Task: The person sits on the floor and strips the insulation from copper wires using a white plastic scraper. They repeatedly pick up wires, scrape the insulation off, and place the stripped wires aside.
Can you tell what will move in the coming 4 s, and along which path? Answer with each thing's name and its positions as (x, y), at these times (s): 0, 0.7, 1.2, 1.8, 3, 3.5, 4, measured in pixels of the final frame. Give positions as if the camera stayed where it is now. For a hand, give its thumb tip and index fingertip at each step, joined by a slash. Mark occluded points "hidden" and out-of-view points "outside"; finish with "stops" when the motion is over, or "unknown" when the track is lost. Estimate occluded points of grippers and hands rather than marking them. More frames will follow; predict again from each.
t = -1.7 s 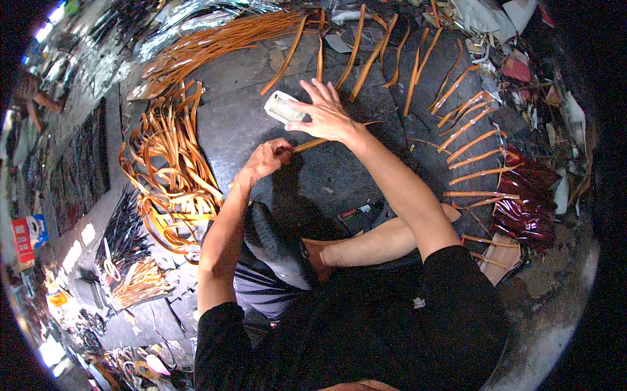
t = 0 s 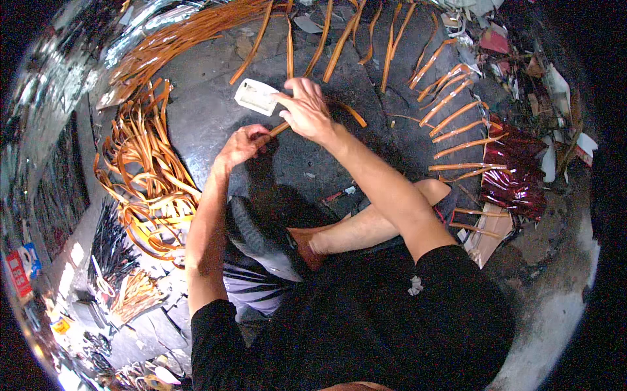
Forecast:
orange strip with bent tip: (292, 122) (308, 112) (275, 128) (297, 118) (546, 237) (473, 244) (473, 244)
left hand: (265, 138)/(266, 137) (254, 142)/(256, 136) (191, 152)/(194, 155) (222, 147)/(221, 142) (553, 249)/(552, 238) (464, 212)/(463, 209) (209, 96)/(208, 94)
right hand: (283, 111)/(278, 100) (306, 137)/(305, 114) (238, 164)/(221, 144) (290, 161)/(283, 150) (290, 172)/(293, 167) (320, 170)/(323, 149) (312, 111)/(331, 83)

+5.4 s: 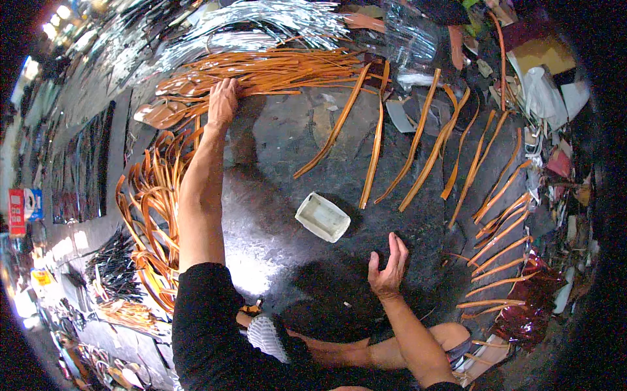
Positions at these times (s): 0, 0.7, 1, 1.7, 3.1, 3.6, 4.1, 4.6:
orange strip with thin curved end: hidden hidden hidden hidden (350, 249) (358, 250) (375, 249) (343, 248)
pale looped strip: hidden (182, 175) (98, 301) stops
left hand: (234, 87)/(235, 80) (193, 173)/(194, 183) (154, 227)/(152, 226) (131, 299)/(134, 292) (305, 254)/(314, 246) (297, 254)/(318, 252) (300, 257)/(314, 251) (305, 254)/(308, 248)
right hand: (375, 254)/(394, 234) (378, 248)/(397, 229) (377, 249)/(400, 228) (308, 316)/(316, 285) (318, 247)/(325, 208) (377, 242)/(383, 230) (405, 264)/(414, 241) (338, 259)/(350, 239)

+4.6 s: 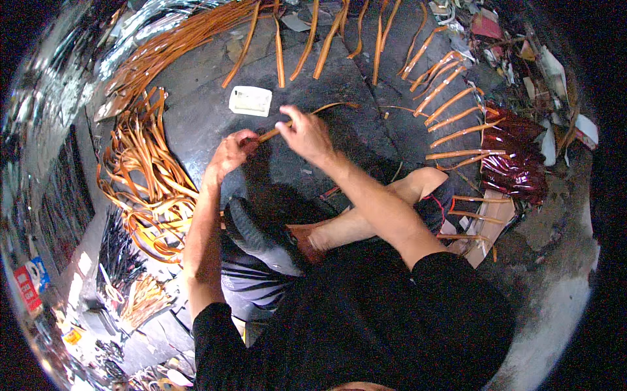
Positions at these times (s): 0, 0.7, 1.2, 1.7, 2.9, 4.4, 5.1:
orange strip with thin curved end: (284, 126) (311, 111) (315, 106) (311, 111) (294, 117) (497, 189) hidden
left hand: (254, 142)/(257, 138) (265, 140)/(267, 133) (267, 136)/(274, 127) (262, 133)/(271, 124) (226, 147)/(224, 143) (477, 181)/(478, 177) (360, 102)/(374, 87)
right hand: (278, 128)/(281, 109) (253, 119)/(244, 89) (255, 115)/(259, 102) (320, 130)/(321, 107) (289, 163)/(278, 145) (284, 155)/(285, 142) (295, 178)/(295, 158)

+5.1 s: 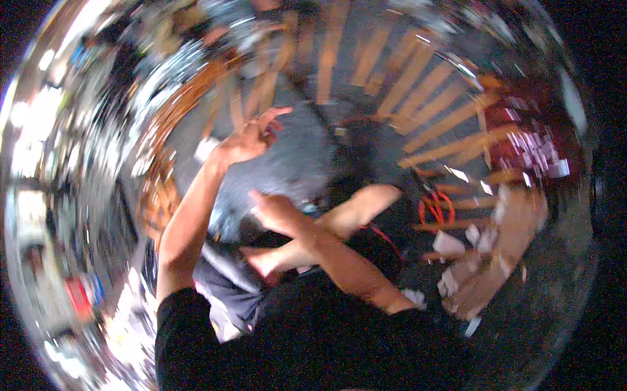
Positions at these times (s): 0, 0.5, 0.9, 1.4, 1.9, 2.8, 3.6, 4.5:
orange strip with tapered end: hidden hidden (167, 210) (146, 202) (231, 194) (251, 167) (257, 161) (259, 156)
left hand: (274, 137)/(286, 117) (173, 211)/(171, 213) (172, 210)/(167, 209) (147, 210)/(143, 204) (202, 214)/(206, 212) (230, 189)/(232, 182) (221, 194)/(225, 190) (230, 186)/(232, 183)
right hand: (255, 211)/(254, 194) (271, 206)/(267, 191) (271, 205)/(268, 191) (195, 205)/(184, 185) (254, 174)/(247, 167) (216, 173)/(219, 154) (263, 180)/(256, 162) (264, 167)/(263, 145)

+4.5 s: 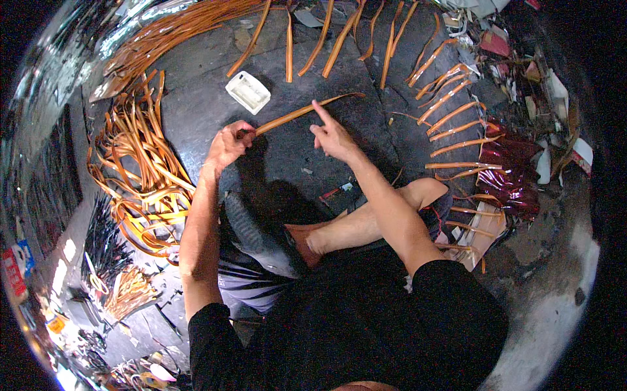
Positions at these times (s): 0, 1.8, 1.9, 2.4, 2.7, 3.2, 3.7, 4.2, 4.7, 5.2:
orange strip with tapered end: (302, 111) (549, 212) (549, 221) (446, 265) hidden hidden hidden hidden hidden hidden
straight orange strip: hidden hidden hidden hidden hidden hidden hidden (129, 160) (142, 146) (281, 135)
left hand: (251, 136)/(252, 133) (553, 212)/(549, 204) (558, 225)/(555, 218) (418, 257)/(421, 252) (449, 233)/(446, 225) (177, 164)/(172, 158) (157, 157)/(143, 156) (133, 160)/(125, 161) (150, 158)/(142, 148) (217, 161)/(226, 154)
right hand: (312, 127)/(314, 101) (282, 152)/(287, 147) (284, 152)/(288, 146) (300, 171)/(302, 158) (290, 186)/(290, 169) (308, 173)/(303, 153) (308, 165)/(304, 151) (305, 167)/(301, 154) (234, 165)/(227, 122) (335, 117)/(324, 104)

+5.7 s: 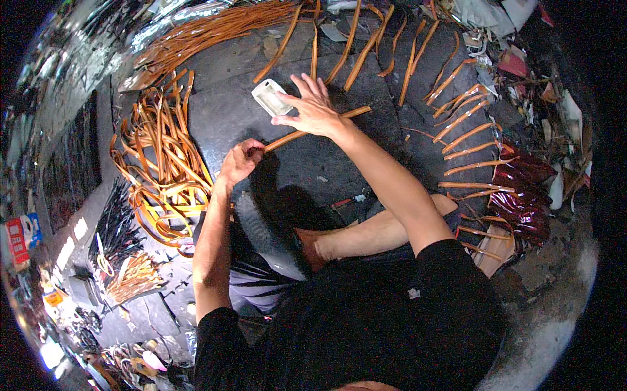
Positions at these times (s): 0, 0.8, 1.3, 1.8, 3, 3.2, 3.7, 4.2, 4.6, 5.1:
straight orange strip: (306, 131) (318, 124) (304, 129) (335, 116) (296, 130) (312, 124) (326, 117) (518, 196) (505, 264) (488, 258)
left hand: (259, 153)/(262, 147) (258, 153)/(260, 149) (265, 151)/(270, 145) (268, 146)/(272, 139) (214, 151)/(219, 146) (243, 150)/(243, 145) (249, 132)/(257, 130) (557, 210)/(553, 208) (501, 258)/(500, 255) (461, 256)/(463, 249)
right hand: (277, 124)/(280, 93) (370, 125)/(369, 108) (288, 127)/(291, 103) (276, 125)/(284, 115) (231, 175)/(212, 169) (277, 173)/(268, 160) (329, 179)/(329, 161) (312, 173)/(317, 155) (324, 174)/(324, 160) (329, 189)/(333, 167)

